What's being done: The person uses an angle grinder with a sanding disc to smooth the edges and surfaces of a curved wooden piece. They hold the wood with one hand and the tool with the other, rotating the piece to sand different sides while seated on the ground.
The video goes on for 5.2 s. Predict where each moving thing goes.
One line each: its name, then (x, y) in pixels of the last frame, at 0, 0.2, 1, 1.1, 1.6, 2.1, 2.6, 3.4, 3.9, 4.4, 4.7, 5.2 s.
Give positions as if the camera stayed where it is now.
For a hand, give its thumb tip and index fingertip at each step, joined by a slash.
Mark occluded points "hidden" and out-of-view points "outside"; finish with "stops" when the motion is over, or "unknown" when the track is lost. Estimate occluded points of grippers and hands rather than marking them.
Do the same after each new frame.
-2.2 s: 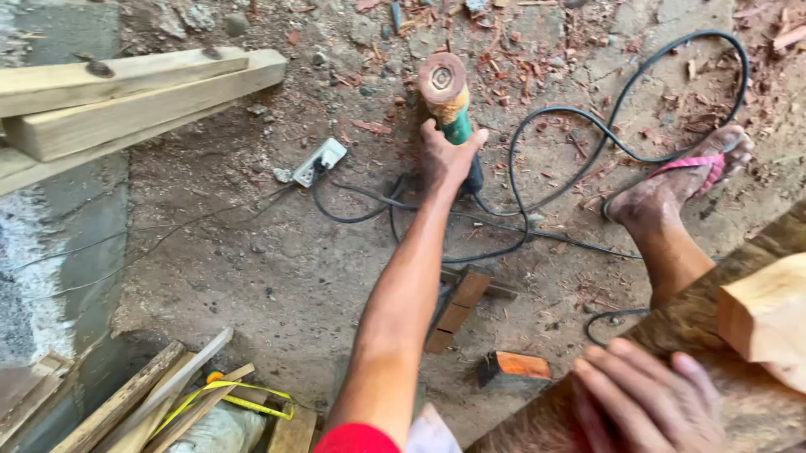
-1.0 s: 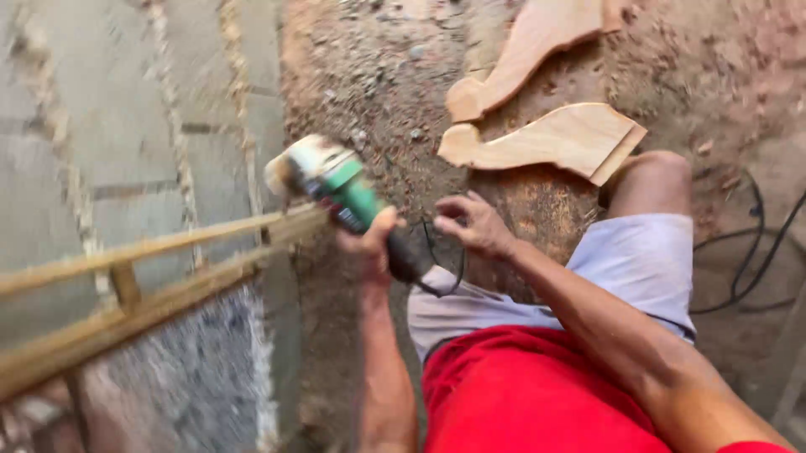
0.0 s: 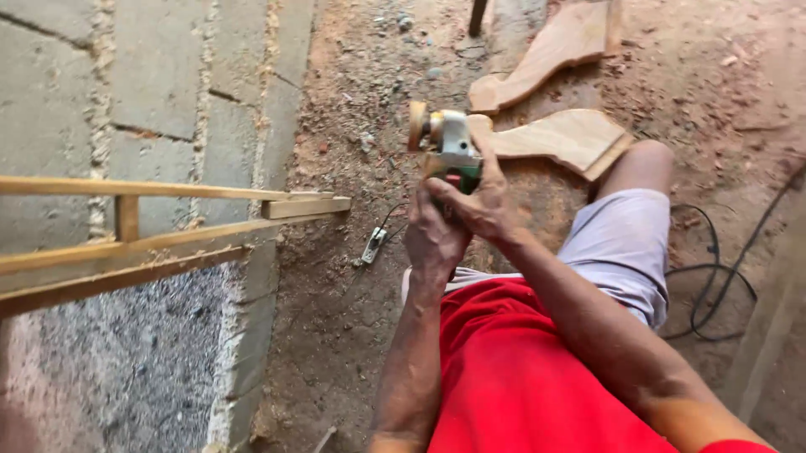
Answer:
green angle grinder with sanding disc: (453, 161) (435, 176) (376, 194) (375, 195) (353, 229) (360, 231) (365, 237) (360, 254) (387, 230) (427, 227) (434, 223) (440, 221)
curved wooden piece: (554, 53) (554, 53) (554, 53) (554, 53) (546, 45) (553, 43) (569, 98) (548, 144) (531, 166) (531, 164) (537, 161) (540, 159)
curved wooden piece: (558, 138) (558, 138) (558, 138) (558, 138) (558, 138) (558, 138) (558, 138) (532, 111) (490, 105) stops
left hand: (464, 201)/(436, 181) (455, 211)/(422, 191) (411, 190)/(353, 186) (409, 192)/(346, 191) (365, 221)/(343, 207) (372, 228)/(353, 206) (377, 232)/(358, 207) (378, 252)/(347, 227) (411, 238)/(360, 202) (446, 237)/(402, 202) (453, 231)/(411, 194) (458, 231)/(417, 194)
right hand: (431, 193)/(461, 133) (418, 182)/(443, 148) (390, 266)/(401, 232) (396, 264)/(412, 233) (537, 76)/outside (539, 83)/(533, 45) (554, 130)/(560, 103) (532, 152)/(534, 142) (531, 172)/(529, 166) (535, 177)/(532, 169) stops

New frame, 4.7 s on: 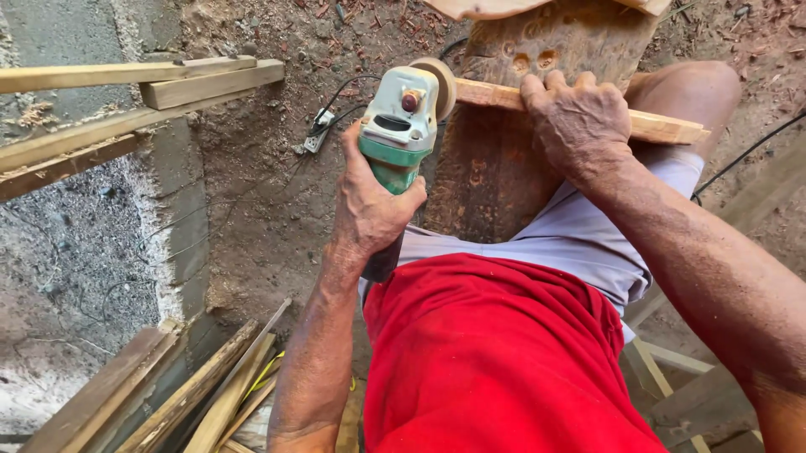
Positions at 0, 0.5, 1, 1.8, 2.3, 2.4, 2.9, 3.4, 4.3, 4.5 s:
green angle grinder with sanding disc: (395, 164) (405, 161) (393, 158) (387, 156) (388, 152) (385, 151) (374, 153) (376, 154) (383, 157) (388, 160)
left hand: (421, 179)/(367, 115) (427, 179)/(377, 115) (420, 173)/(370, 116) (412, 174)/(366, 115) (411, 170)/(369, 116) (408, 167)/(368, 114) (397, 166)/(353, 114) (399, 170)/(361, 122) (405, 174)/(354, 115) (408, 177)/(355, 114)
right hand: (544, 104)/(546, 94) (541, 107)/(546, 96) (543, 108)/(546, 99) (552, 123)/(548, 100) stops

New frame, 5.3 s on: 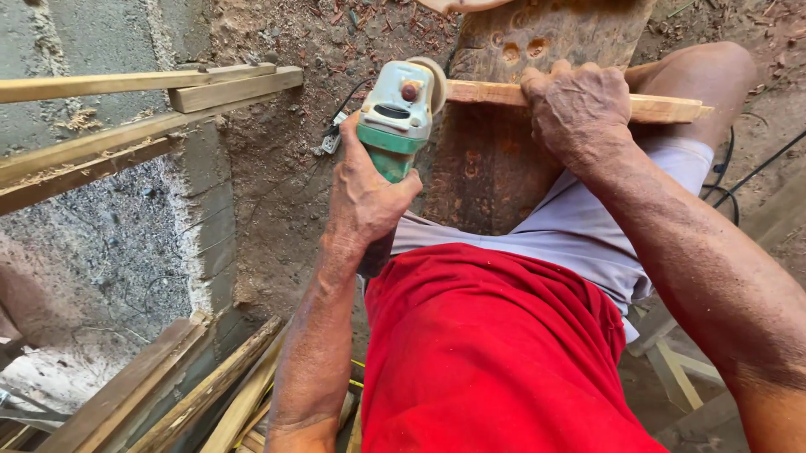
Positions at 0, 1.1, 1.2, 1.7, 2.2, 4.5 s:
green angle grinder with sanding disc: (390, 152) (390, 153) (388, 153) (419, 157) (382, 154) (477, 131)
left hand: (413, 172)/(362, 109) (414, 171)/(363, 108) (415, 172)/(362, 109) (439, 179)/(391, 106) (410, 172)/(356, 112) (488, 166)/(453, 78)
right hand: (541, 102)/(542, 94) (545, 102)/(545, 90) (545, 102)/(545, 89) (545, 96)/(546, 87) (580, 105)/(586, 91) (766, 155)/(772, 136)

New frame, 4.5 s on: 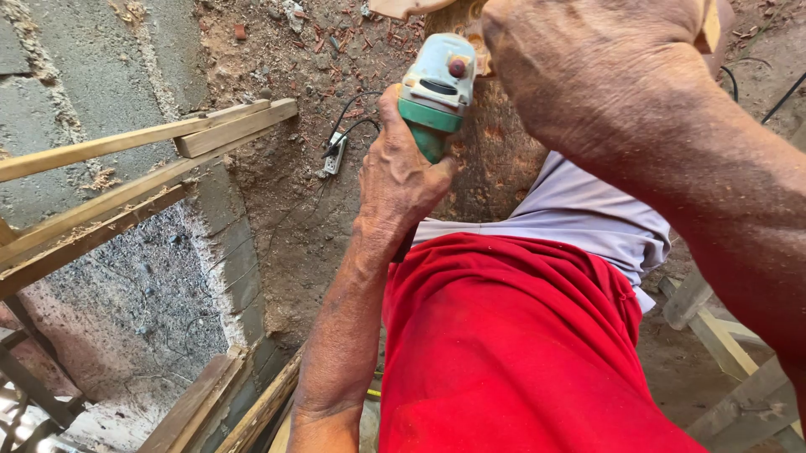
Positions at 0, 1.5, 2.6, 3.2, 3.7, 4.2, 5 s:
curved wooden piece: hidden (560, 48) (594, 44) (553, 53) hidden hidden (634, 77)
left hand: (448, 156)/(396, 81) (444, 153)/(392, 82) (451, 159)/(406, 83) (443, 153)/(394, 86) (443, 153)/(394, 89) (451, 149)/(404, 86) (464, 151)/(419, 82)
right hand: (747, 95)/(748, 75) (563, 72)/(561, 59) (528, 79)/(534, 64) (637, 72)/(644, 56) unknown

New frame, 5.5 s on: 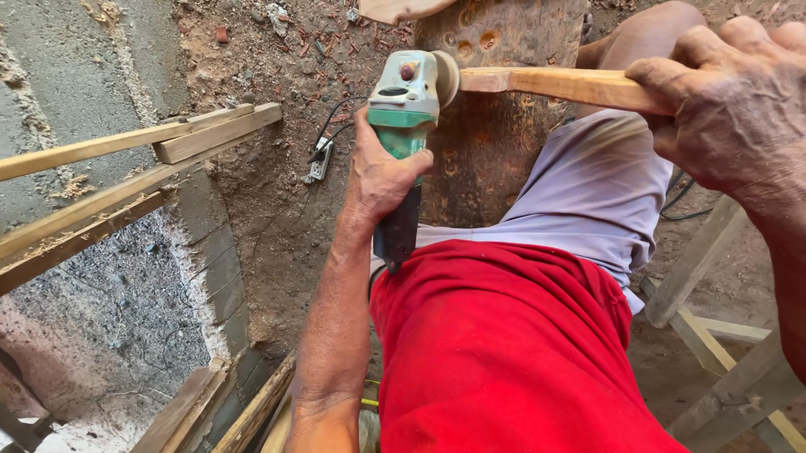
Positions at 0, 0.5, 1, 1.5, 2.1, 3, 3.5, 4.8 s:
green angle grinder with sanding disc: (402, 136) (408, 148) (424, 145) (383, 155) (371, 167) (368, 173) (301, 188) (411, 132)
curved wooden piece: (604, 88) (608, 101) (614, 101) (599, 113) (592, 121) (606, 111) (571, 32) (564, 83)
left hand: (425, 154)/(381, 102) (433, 169)/(382, 111) (447, 167)/(399, 105) (410, 169)/(363, 123) (397, 183)/(348, 136) (396, 186)/(338, 137) (337, 199)/(283, 157) (448, 153)/(398, 83)
right hand: (656, 118)/(646, 83) (675, 140)/(656, 96) (677, 144)/(656, 94) (655, 144)/(641, 111) (644, 162)/(620, 134) (554, 106)/(555, 88) (562, 69)/(549, 19) (558, 89)/(573, 64)

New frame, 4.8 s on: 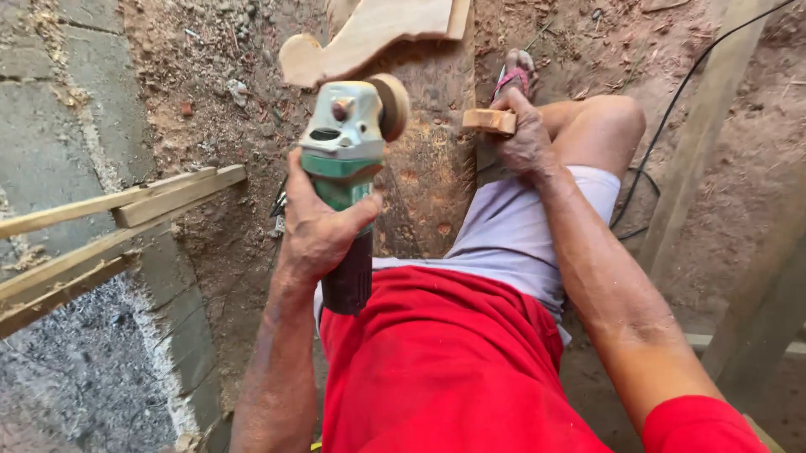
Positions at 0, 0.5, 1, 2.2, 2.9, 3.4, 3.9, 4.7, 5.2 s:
green angle grinder with sanding disc: (344, 180) (413, 164) (426, 155) (421, 158) (420, 158) (429, 161) stops
left hand: (376, 195)/(330, 141) (432, 181)/(394, 119) (445, 179)/(406, 111) (440, 182)/(403, 113) (440, 181)/(402, 113) (448, 184)/(410, 115) (446, 187)/(409, 117) (447, 185)/(412, 119) (448, 183)/(413, 112)
right hand: (487, 130)/(496, 108) (473, 122)/(489, 112) (476, 115)/(486, 109) (469, 122)/(488, 107) stops

